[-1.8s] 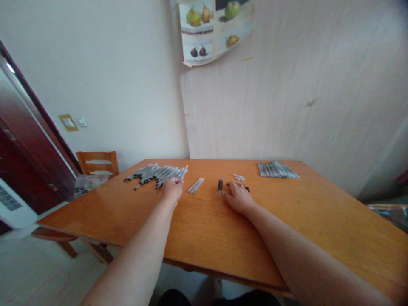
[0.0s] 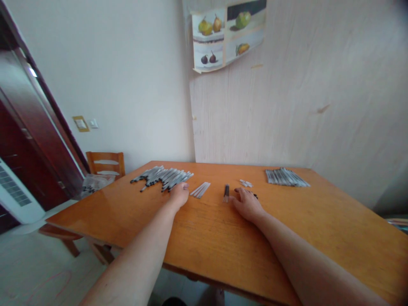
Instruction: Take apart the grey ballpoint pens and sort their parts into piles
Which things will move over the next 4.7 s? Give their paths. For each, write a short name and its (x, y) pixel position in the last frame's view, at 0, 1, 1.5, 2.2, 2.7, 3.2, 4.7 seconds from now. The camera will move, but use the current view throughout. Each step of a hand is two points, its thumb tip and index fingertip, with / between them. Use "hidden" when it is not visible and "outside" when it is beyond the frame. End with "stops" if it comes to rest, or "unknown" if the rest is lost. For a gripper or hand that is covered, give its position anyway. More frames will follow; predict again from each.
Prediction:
grey ballpoint pen: hidden (176, 181) (176, 184) (211, 173) (231, 189) (232, 192) (235, 191)
left hand: (186, 190)/(189, 187) (172, 193)/(167, 192) (170, 192)/(168, 194) (205, 182)/(204, 184) (219, 195)/(218, 196) (225, 198)/(225, 197) (229, 197)/(229, 200)
right hand: (232, 198)/(235, 192) (233, 198)/(236, 193) (233, 198)/(235, 193) (237, 192)/(238, 187) (248, 178)/(250, 184) (240, 184)/(242, 187) (242, 181)/(246, 187)

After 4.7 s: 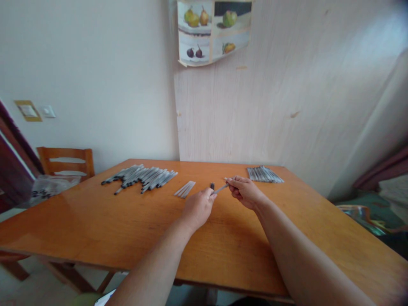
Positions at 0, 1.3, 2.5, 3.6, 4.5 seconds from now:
grey ballpoint pen: (221, 190) (201, 183) (199, 182) stops
clear pen cap: (228, 183) (242, 182) (234, 184) stops
left hand: (215, 196)/(214, 199) (200, 188)/(200, 193) (198, 187)/(199, 192) (203, 187)/(202, 189) (203, 186)/(203, 189)
right hand: (228, 180)/(231, 185) (244, 186)/(243, 185) unknown

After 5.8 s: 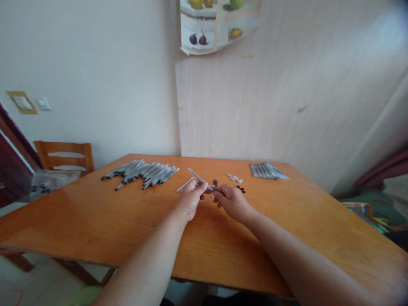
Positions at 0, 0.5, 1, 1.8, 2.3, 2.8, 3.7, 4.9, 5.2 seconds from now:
small black pen end plug: hidden hidden (214, 190) (214, 192) (214, 192) (215, 193) (238, 180) (240, 187) (240, 187)
right hand: (215, 194)/(215, 199) (215, 193)/(216, 200) (215, 194)/(215, 199) (216, 196)/(217, 196) (216, 195)/(216, 196) (217, 196)/(217, 196) (238, 182)/(237, 182) (242, 190)/(241, 189) (241, 188)/(240, 189)

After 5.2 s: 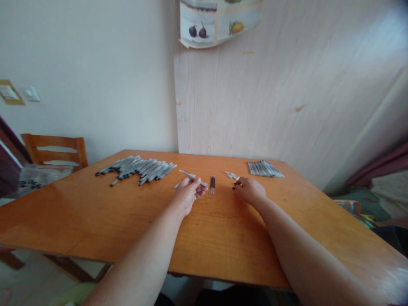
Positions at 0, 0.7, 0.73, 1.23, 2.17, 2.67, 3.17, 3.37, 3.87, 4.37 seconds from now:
grey ballpoint pen: (193, 178) (196, 178) (196, 178) (197, 179) (174, 176) (175, 170) (173, 170) (174, 171) (173, 179) (177, 181)
thin black ink refill: hidden hidden hidden (213, 189) (220, 181) (218, 185) stops
left hand: (201, 179)/(199, 181) (205, 180)/(202, 182) (206, 180)/(202, 182) (206, 180)/(203, 182) (179, 172)/(178, 176) (181, 174)/(181, 175) (176, 179)/(174, 174) (173, 180)/(171, 177) (169, 185)/(169, 183) (170, 189)/(173, 184)
right hand: (238, 185)/(237, 186) (215, 191)/(215, 194) (214, 191)/(214, 194) (215, 191)/(216, 195) (229, 189)/(230, 192) (224, 192)/(225, 195) (223, 192)/(220, 192) stops

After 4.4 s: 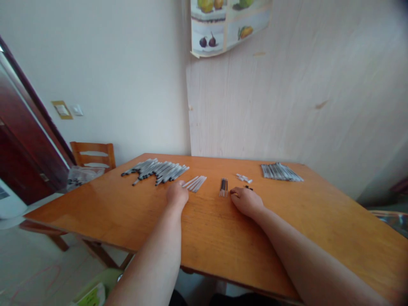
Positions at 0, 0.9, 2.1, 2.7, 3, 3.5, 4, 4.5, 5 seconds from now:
grey ballpoint pen: hidden hidden hidden (167, 176) (167, 176) (165, 178) (163, 178) (177, 173) (224, 168)
left hand: (183, 189)/(186, 185) (185, 190)/(189, 184) (183, 186)/(183, 182) (162, 183)/(161, 179) (156, 186)/(154, 182) (157, 186)/(155, 185) (157, 186)/(156, 186) (167, 181)/(167, 179) (213, 177)/(212, 175)
right hand: (234, 195)/(231, 195) (234, 196)/(231, 195) (234, 196)/(230, 195) (234, 195)/(230, 195) (234, 195)/(231, 196) (234, 195)/(231, 196) (234, 195)/(231, 196) (234, 194)/(231, 190) (247, 173)/(240, 177)

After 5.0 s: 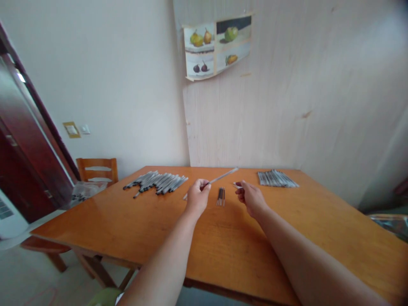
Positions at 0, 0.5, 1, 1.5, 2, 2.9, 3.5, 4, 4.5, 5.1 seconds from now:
grey ballpoint pen: (220, 178) (227, 189) (229, 191) (230, 191) (231, 191) (230, 192) (212, 185) (212, 186) (211, 186) (208, 187)
clear pen cap: hidden hidden hidden hidden hidden (240, 185) (257, 189) (255, 192) (250, 190) hidden
left hand: (209, 186)/(208, 184) (214, 196)/(214, 194) (222, 199)/(224, 199) (225, 198)/(226, 202) (226, 197)/(227, 202) (224, 195)/(226, 202) (210, 187)/(213, 191) (211, 187)/(213, 191) (211, 188)/(213, 191) (209, 189)/(211, 189)
right hand: (242, 182)/(236, 186) (242, 179)/(239, 186) (237, 181)/(236, 188) (239, 180)/(241, 190) (240, 180)/(241, 189) (244, 178)/(244, 186) (256, 191)/(256, 190) (255, 194)/(254, 190) (252, 192)/(251, 190) (236, 190)/(236, 195)

